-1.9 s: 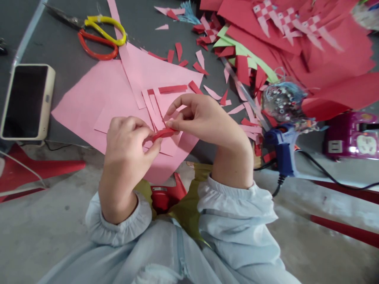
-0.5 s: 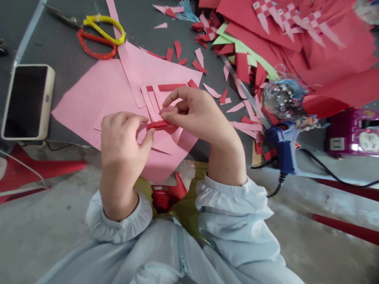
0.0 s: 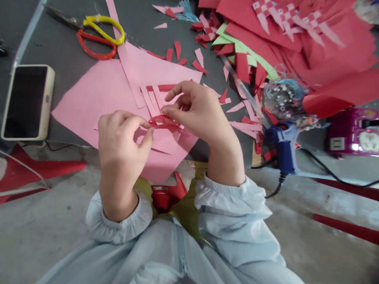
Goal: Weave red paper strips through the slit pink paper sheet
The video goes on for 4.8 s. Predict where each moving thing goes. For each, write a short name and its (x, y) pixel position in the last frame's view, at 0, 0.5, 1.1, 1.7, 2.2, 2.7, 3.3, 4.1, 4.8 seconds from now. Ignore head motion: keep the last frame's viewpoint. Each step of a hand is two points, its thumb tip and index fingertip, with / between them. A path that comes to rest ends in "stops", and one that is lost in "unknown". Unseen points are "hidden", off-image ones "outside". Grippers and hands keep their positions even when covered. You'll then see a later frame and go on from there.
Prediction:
folded red paper strip: (160, 121) (165, 123) (163, 123) (165, 115) (164, 118) (161, 122) (147, 113) stops
left hand: (149, 127)/(149, 129) (157, 132)/(164, 130) (158, 135)/(165, 134) (155, 131)/(162, 131) (159, 135)/(163, 130) (157, 134)/(161, 133) (156, 132)/(161, 126) stops
right hand: (165, 112)/(167, 105) (163, 115)/(165, 106) (166, 119)/(174, 107) (175, 113)/(173, 105) (173, 114)/(172, 109) (176, 122)/(171, 121) (171, 114)/(168, 120) (170, 120)/(168, 127) (179, 108)/(169, 120)

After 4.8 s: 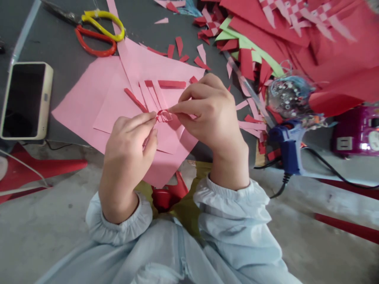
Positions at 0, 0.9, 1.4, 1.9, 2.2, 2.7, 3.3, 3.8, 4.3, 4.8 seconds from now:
folded red paper strip: (145, 110) (145, 113) (146, 110) (153, 114) (154, 113) (153, 109) (153, 104) (155, 102) stops
left hand: (154, 130)/(162, 123) (151, 132)/(155, 127) (149, 131)/(150, 123) (149, 130)/(156, 126) (153, 131)/(161, 127) (153, 132)/(161, 121) (154, 132)/(164, 124) (158, 131)/(165, 118) (160, 130)/(162, 117) (159, 131)/(162, 117)
right hand: (180, 106)/(170, 119) (170, 112)/(165, 117) (172, 107)/(165, 115) (175, 104)/(165, 114) (173, 102)/(164, 113) (170, 104)/(160, 110) (170, 104)/(160, 111) (168, 105)/(157, 111) (171, 112)/(174, 113) (167, 118)/(168, 117)

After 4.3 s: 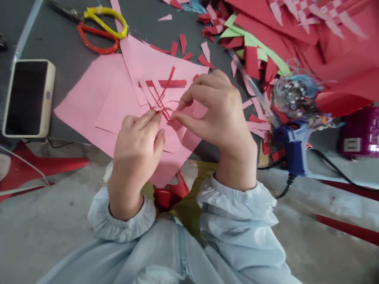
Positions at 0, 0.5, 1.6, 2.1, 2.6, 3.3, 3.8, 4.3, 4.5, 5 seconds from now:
folded red paper strip: (159, 100) (159, 99) (158, 99) (158, 97) (158, 96) (156, 98) (147, 102) (142, 112) (141, 111) (150, 102)
left hand: (162, 129)/(165, 116) (162, 130)/(164, 115) (161, 130)/(163, 115) (161, 131)/(162, 114) (160, 131)/(163, 115) (159, 131)/(164, 117) (155, 131)/(162, 121) (158, 129)/(162, 114) (160, 130)/(161, 115) (151, 133)/(159, 117)
right hand: (173, 110)/(177, 111) (169, 116)/(171, 116) (170, 114)/(170, 111) (178, 105)/(173, 111) (186, 102)/(173, 111) (178, 103)/(173, 114) (178, 104)/(176, 114) (178, 105)/(173, 114) (178, 104)/(173, 113) (175, 107)/(174, 112)

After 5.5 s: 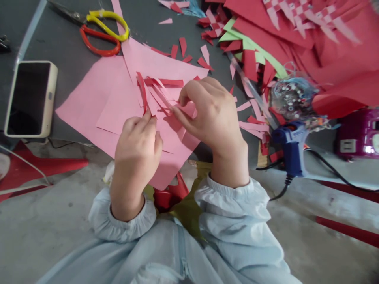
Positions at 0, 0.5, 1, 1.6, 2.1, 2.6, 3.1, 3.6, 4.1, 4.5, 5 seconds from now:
folded red paper strip: (144, 101) (148, 100) (151, 115) (150, 115) (146, 114) (144, 107) (154, 104) (155, 105) (152, 103) (155, 102) (155, 102)
slit pink paper weaving piece: (162, 102) (161, 101) (158, 100) (158, 100) (156, 101) (155, 98) (156, 95) stops
left hand: (156, 131)/(157, 118) (155, 132)/(160, 119) (152, 116)/(148, 111) (147, 117)/(153, 115) (139, 116)/(141, 119) (143, 111)/(146, 104) (154, 119)/(157, 116) (158, 126)/(159, 116) (159, 126)/(160, 111) stops
right hand: (173, 105)/(178, 108) (178, 96)/(172, 110) (178, 99)/(170, 113) (181, 100)/(171, 114) (180, 99)/(172, 113) (176, 97)/(170, 113) (174, 95)/(170, 111) (175, 100)/(168, 112) (175, 99)/(170, 113) (175, 93)/(170, 108) (169, 105)/(174, 113)

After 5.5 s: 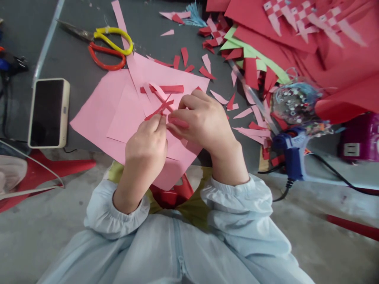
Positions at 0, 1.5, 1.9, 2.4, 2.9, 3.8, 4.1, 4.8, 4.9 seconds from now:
folded red paper strip: (159, 110) (158, 109) (157, 109) (158, 103) (158, 102) (158, 102) (157, 105) (163, 107) (163, 107)
left hand: (160, 134)/(166, 118) (159, 134)/(162, 116) (164, 132)/(170, 115) (159, 131)/(162, 123) (162, 130)/(167, 119) (161, 131)/(166, 124) (162, 132)/(168, 118) (163, 132)/(172, 108) (163, 133)/(171, 112)
right hand: (168, 119)/(176, 124) (179, 103)/(174, 107) (179, 100)/(171, 103) (178, 109)/(170, 117) (191, 105)/(184, 104) (181, 116)/(175, 110) (184, 108)/(179, 107) (182, 105)/(177, 108) (182, 105)/(177, 107)

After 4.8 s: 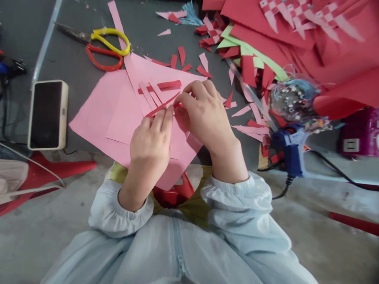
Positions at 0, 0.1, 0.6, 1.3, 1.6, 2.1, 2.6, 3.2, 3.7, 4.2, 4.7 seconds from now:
left hand: (162, 132)/(170, 108) (161, 132)/(170, 111) (163, 132)/(167, 111) (163, 130)/(165, 111) (164, 131)/(166, 111) (164, 131)/(167, 111) (161, 131)/(168, 116) (164, 132)/(175, 111) (165, 134)/(169, 112) (164, 134)/(167, 112) (167, 132)/(174, 115)
right hand: (180, 105)/(175, 108) (181, 104)/(175, 107) (178, 101)/(174, 101) (176, 112)/(176, 116) (179, 107)/(178, 115) (175, 102)/(179, 111) (185, 97)/(180, 103) (184, 97)/(179, 105) (183, 101)/(175, 107) (186, 98)/(177, 100) (183, 105)/(175, 111)

